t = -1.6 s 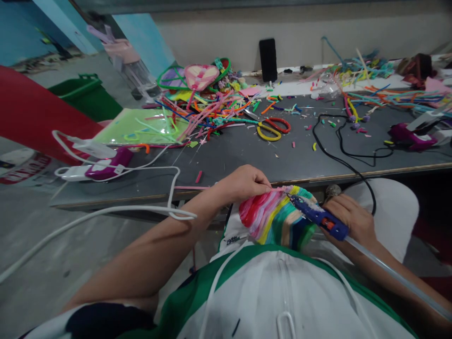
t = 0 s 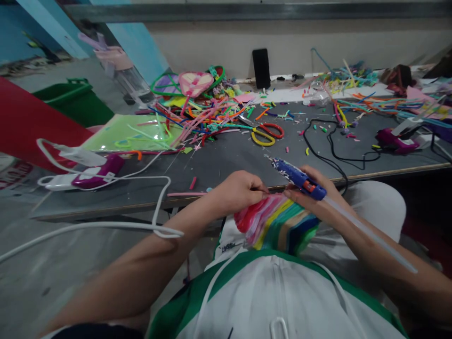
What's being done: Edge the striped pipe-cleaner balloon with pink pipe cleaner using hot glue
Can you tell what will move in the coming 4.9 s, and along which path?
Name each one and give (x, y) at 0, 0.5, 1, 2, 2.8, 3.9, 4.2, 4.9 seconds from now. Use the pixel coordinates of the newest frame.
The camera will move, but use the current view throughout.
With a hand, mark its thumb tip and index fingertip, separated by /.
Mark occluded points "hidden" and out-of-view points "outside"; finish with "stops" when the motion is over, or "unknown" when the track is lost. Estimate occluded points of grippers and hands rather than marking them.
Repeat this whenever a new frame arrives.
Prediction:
blue hot glue gun: (299, 179) (294, 180) (292, 181) stops

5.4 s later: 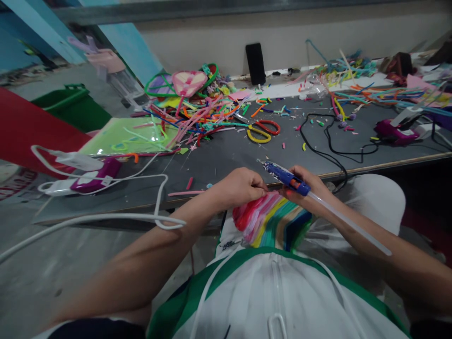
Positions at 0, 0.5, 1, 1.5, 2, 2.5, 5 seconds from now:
striped pipe-cleaner balloon: (273, 220) (275, 218) (278, 219) (279, 221) (278, 222) (282, 216) (283, 217)
blue hot glue gun: (286, 178) (291, 169) (286, 170) (286, 172) (284, 175) (298, 157) (300, 171)
long pink pipe cleaner: (195, 192) (188, 190) (199, 188) (203, 188) (204, 189) (203, 175) (234, 159)
left hand: (263, 194)/(266, 197) (266, 192)/(267, 194) (267, 191)/(270, 194) (270, 192)/(271, 196) (269, 193)/(271, 197) (274, 186)/(276, 190) (275, 182)/(272, 181)
right hand: (284, 192)/(288, 183) (286, 188)/(287, 179) (284, 189)/(285, 179) (283, 191)/(284, 182) (284, 193)/(284, 182) (287, 175)/(288, 174) (289, 193)/(286, 186)

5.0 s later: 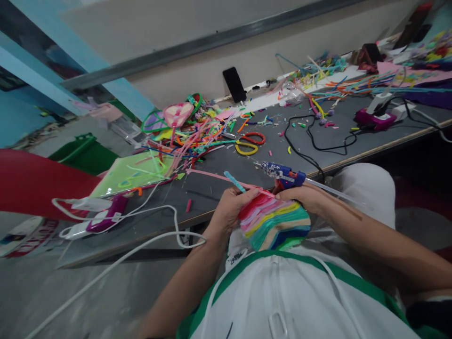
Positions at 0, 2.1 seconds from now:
blue hot glue gun: (284, 175) (301, 189)
right hand: (277, 198)/(274, 191) (295, 205)/(289, 193)

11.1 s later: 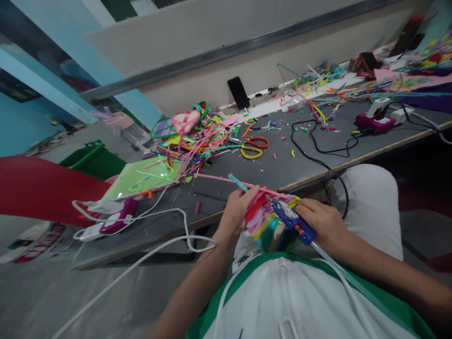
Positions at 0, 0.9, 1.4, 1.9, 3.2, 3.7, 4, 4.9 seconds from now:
blue hot glue gun: (294, 221) (288, 217) (289, 217) (291, 217) (301, 222) (307, 225) (309, 227) (306, 223)
right hand: (297, 223)/(293, 216) (290, 214)/(294, 215) (289, 214)/(294, 214) (294, 213)/(295, 214) (306, 216)/(309, 221) (310, 220)/(313, 225) stops

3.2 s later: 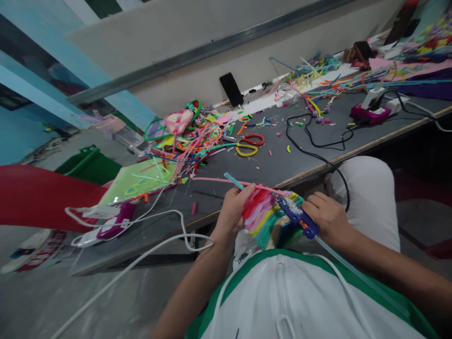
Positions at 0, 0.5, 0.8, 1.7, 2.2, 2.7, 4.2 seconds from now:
blue hot glue gun: (298, 218) (304, 220) (305, 222) (303, 219) (301, 219) (296, 217) (318, 173)
right hand: (302, 211)/(306, 216) (306, 215)/(309, 220) (307, 215)/(309, 218) (307, 213)/(311, 219) (304, 212)/(308, 218) (301, 210)/(304, 216) (300, 187)/(300, 186)

